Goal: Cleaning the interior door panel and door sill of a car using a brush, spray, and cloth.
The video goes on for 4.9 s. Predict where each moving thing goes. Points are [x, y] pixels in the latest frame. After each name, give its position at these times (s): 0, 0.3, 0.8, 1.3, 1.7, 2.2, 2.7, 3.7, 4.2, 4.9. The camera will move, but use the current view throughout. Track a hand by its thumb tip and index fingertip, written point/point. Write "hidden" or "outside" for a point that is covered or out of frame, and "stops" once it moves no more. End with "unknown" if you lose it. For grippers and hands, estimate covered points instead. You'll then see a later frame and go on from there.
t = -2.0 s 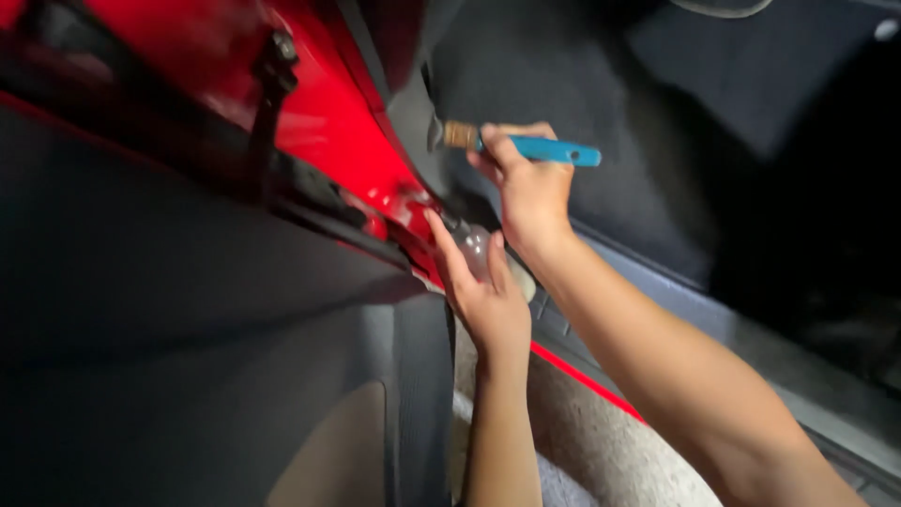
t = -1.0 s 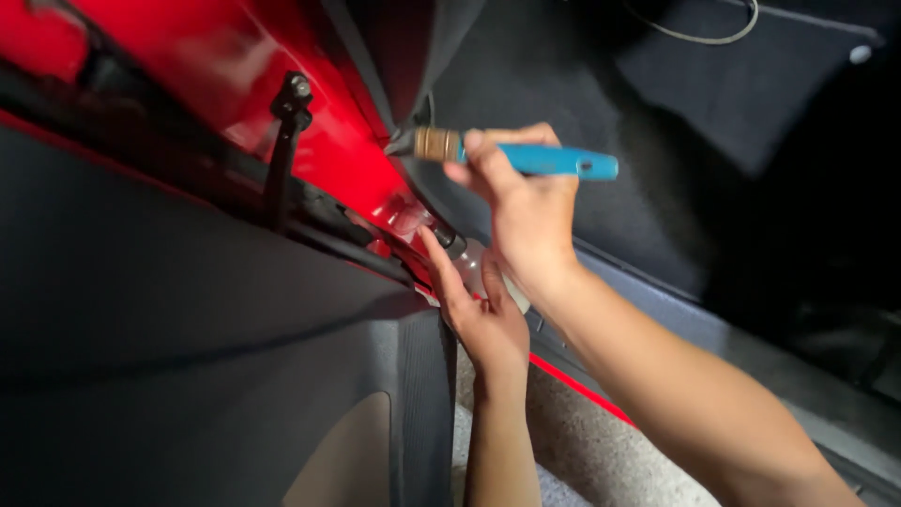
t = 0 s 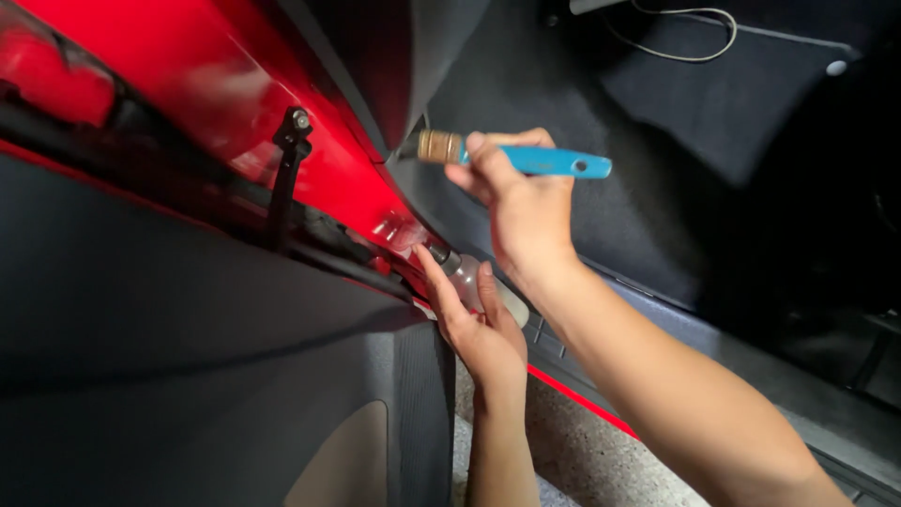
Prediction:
blue-handled paintbrush: [501, 156] [529, 181] [527, 147] [513, 175] [506, 170] [511, 154] [507, 155] [518, 201] [528, 218] [542, 234]
small clear spray bottle with black nozzle: [480, 287] [476, 291] [474, 283] [467, 284] [466, 281] [478, 291] [488, 286] [501, 290] [512, 308] [517, 317]
left hand: [483, 264]/[414, 245] [479, 267]/[413, 247] [494, 269]/[408, 242] [482, 274]/[402, 253] [484, 269]/[404, 247] [486, 271]/[409, 249] [494, 265]/[422, 242] [497, 265]/[433, 246] [508, 273]/[444, 259] [528, 290]/[479, 247]
right hand: [473, 159]/[483, 162] [505, 178]/[512, 176] [517, 122]/[531, 131] [502, 145]/[514, 155] [487, 148]/[503, 156] [483, 137]/[498, 143] [481, 142]/[493, 147] [490, 193]/[502, 199] [501, 222]/[510, 224] [534, 250]/[530, 242]

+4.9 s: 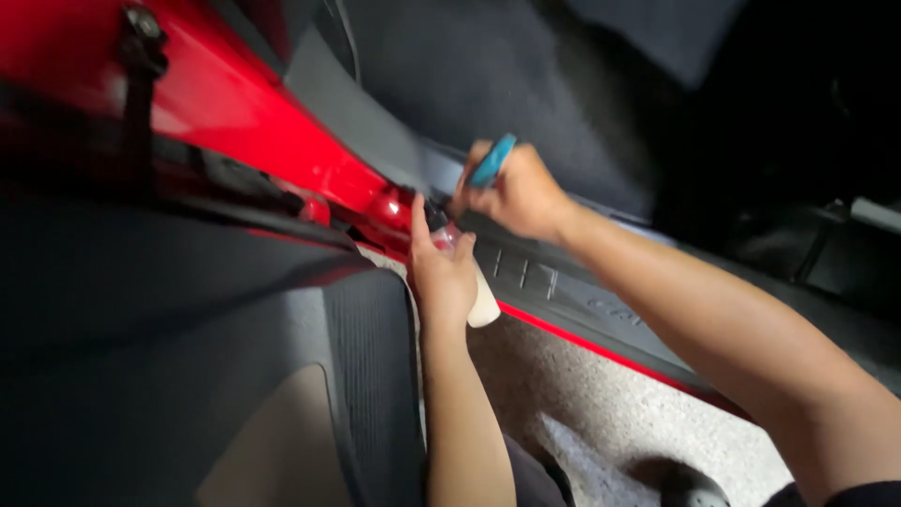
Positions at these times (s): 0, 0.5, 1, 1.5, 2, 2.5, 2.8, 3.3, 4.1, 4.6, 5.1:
blue-handled paintbrush: [479, 177] [574, 191] [552, 218] [547, 296] [658, 361] [709, 388] [719, 384] outside outside outside outside
small clear spray bottle with black nozzle: [462, 268] [493, 265] [515, 276] [500, 298] [558, 335] [622, 370] [656, 374] [725, 403] [847, 433] outside outside
left hand: [471, 239]/[417, 198] [511, 240]/[458, 187] [531, 250]/[480, 201] [511, 274]/[467, 228] [576, 319]/[552, 257] [651, 361]/[643, 294] [684, 367]/[687, 301] [760, 410]/[765, 337] [879, 451]/[899, 377] outside outside
right hand: [472, 195]/[467, 187] [562, 208]/[563, 203] [539, 231]/[551, 218] [557, 308]/[542, 294] [653, 379]/[642, 355] [707, 410]/[697, 381] [725, 412]/[715, 385] outside/[893, 459] outside outside outside

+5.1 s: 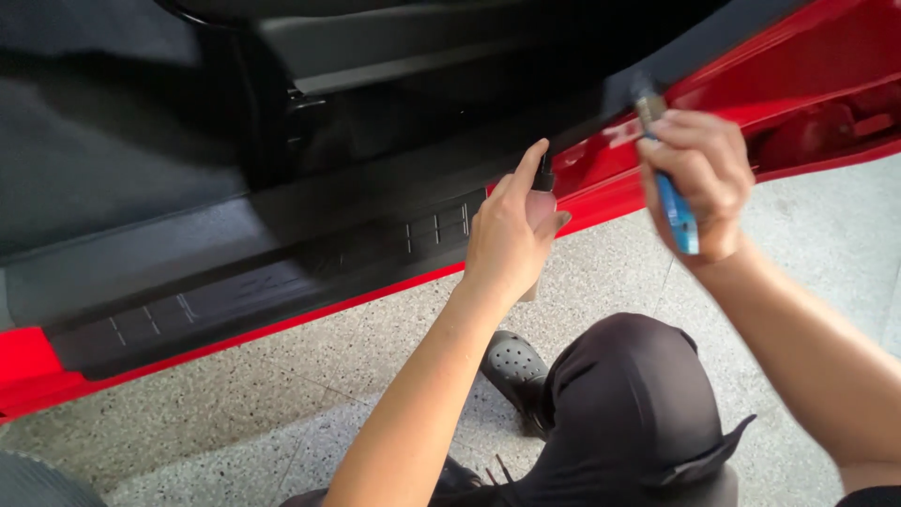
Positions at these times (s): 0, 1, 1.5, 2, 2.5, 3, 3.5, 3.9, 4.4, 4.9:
blue-handled paintbrush: [664, 166] [604, 70] [496, 155] [481, 176] [495, 196] [497, 241] [481, 268] [416, 293] [310, 330] [252, 324]
small clear spray bottle with black nozzle: [535, 223] [450, 243] [351, 311] [405, 304] [428, 297] [425, 312] [411, 322] [357, 336] [298, 360] [267, 375]
left hand: [561, 217]/[542, 141] [480, 231]/[447, 158] [387, 298]/[345, 231] [433, 293]/[399, 227] [441, 279]/[399, 238] [440, 292]/[398, 247] [426, 302]/[386, 262] [366, 309]/[309, 286] [298, 326]/[225, 338] [255, 348]/[187, 369]
right hand: [627, 162]/[633, 157] [588, 62]/[601, 61] [484, 183]/[475, 181] [466, 198]/[466, 191] [473, 207]/[476, 199] [485, 251]/[477, 243] [471, 278]/[456, 266] [418, 294]/[395, 294] [324, 333]/[304, 332] [258, 332]/[241, 331]

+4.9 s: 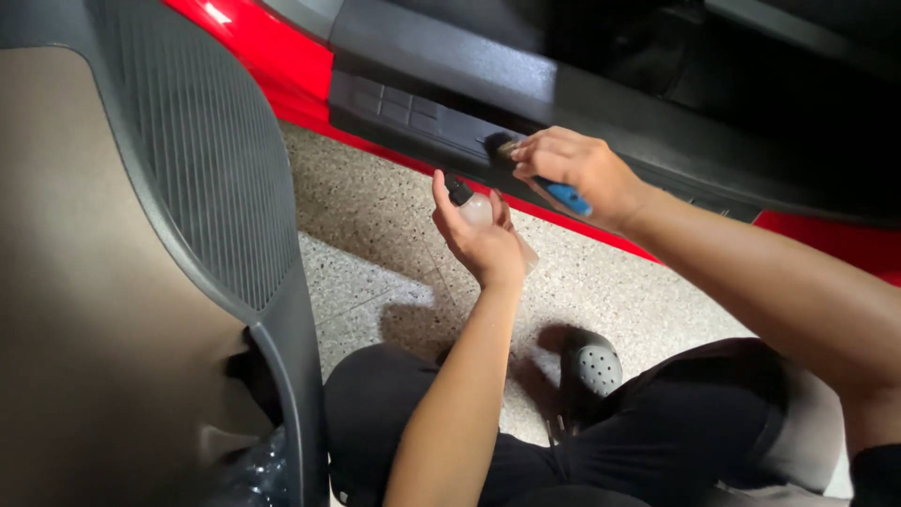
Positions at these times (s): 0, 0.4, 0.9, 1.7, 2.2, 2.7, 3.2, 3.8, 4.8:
blue-handled paintbrush: [541, 175] [497, 144] [472, 136] [354, 92] [312, 110] [487, 186] [477, 194] [602, 256] [707, 273]
small clear spray bottle with black nozzle: [490, 224] [486, 223] [478, 217] [408, 189] [404, 195] [419, 207] [462, 222] [525, 244] [611, 269]
left hand: [498, 196]/[442, 172] [479, 196]/[438, 169] [468, 192]/[424, 166] [362, 168]/[327, 156] [351, 188]/[336, 180] [399, 188]/[355, 187] [442, 205]/[403, 182] [539, 225]/[497, 191] [634, 254]/[604, 212]
right hand: [536, 185]/[531, 174] [497, 152]/[499, 139] [469, 149]/[471, 130] [342, 87]/[348, 72] [305, 107]/[305, 93] [493, 203]/[473, 182] [493, 216]/[460, 182] [611, 268]/[592, 248] [700, 282]/[691, 266]

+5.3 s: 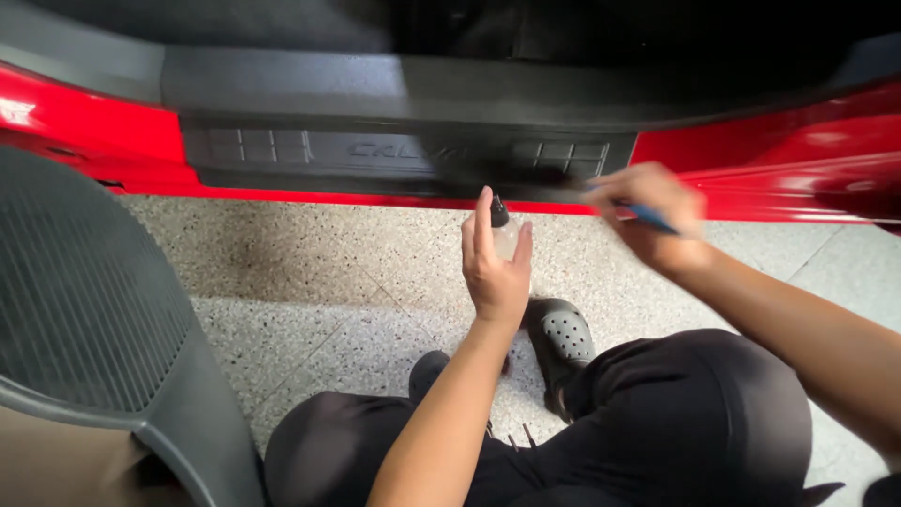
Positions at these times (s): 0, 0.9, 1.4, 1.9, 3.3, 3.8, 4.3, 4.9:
blue-handled paintbrush: [622, 206] [503, 132] [451, 103] [402, 85] [220, 81] [194, 41] outside outside
small clear spray bottle with black nozzle: [507, 246] [409, 216] [372, 211] [333, 202] [253, 214] [165, 259] outside outside
left hand: [532, 227]/[489, 190] [427, 184]/[361, 162] [384, 178]/[313, 163] [339, 168]/[257, 160] [230, 175]/[136, 198] [167, 220]/[50, 245] outside outside
right hand: [595, 204]/[603, 197] [469, 152]/[485, 142] [412, 117]/[429, 109] [372, 92]/[389, 83] [194, 93]/[213, 76] [130, 67]/[169, 50] outside outside

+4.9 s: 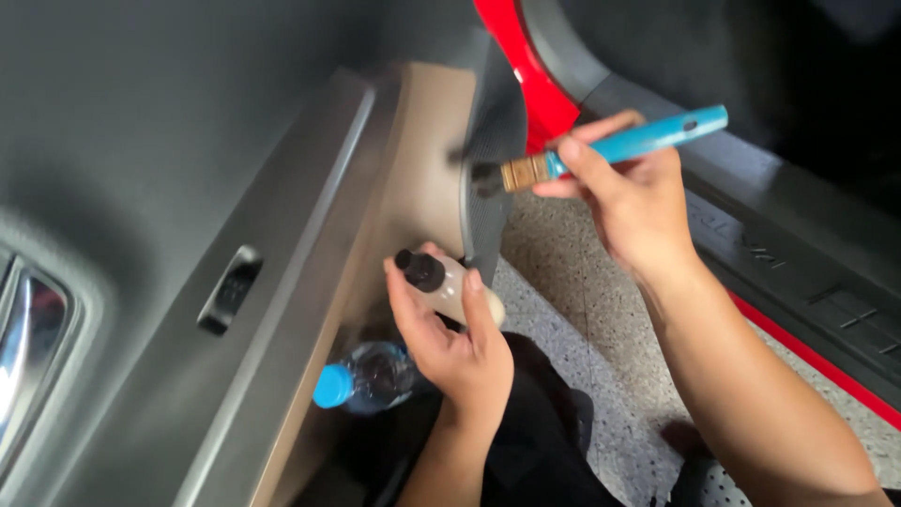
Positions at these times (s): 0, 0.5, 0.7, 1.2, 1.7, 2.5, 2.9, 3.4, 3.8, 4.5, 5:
blue-handled paintbrush: [597, 152] [600, 130] [598, 123] [573, 146] [553, 160] [479, 247] [478, 261] [490, 273] [493, 273] [488, 278] [483, 288]
small clear spray bottle with black nozzle: [452, 289] [503, 245] [510, 233] [538, 213] [561, 196] [550, 193] [542, 194] [557, 179] [557, 176] [534, 229] [518, 255]
left hand: [470, 275]/[395, 259] [520, 229]/[456, 195] [513, 215]/[447, 184] [549, 199]/[527, 164] [565, 177]/[540, 145] [497, 252]/[495, 239] [497, 265]/[493, 260] [509, 278]/[504, 271] [511, 278]/[507, 271] [506, 284]/[500, 274] [498, 290]/[490, 283]
right hand: [569, 145]/[573, 143] [583, 121]/[585, 121] [585, 113]/[588, 114] [556, 144]/[557, 134] [609, 133]/[613, 99] [552, 161]/[529, 136] [523, 186]/[530, 133] [531, 176]/[556, 123] [532, 174]/[552, 131] [513, 232]/[525, 196] [498, 260]/[504, 226]

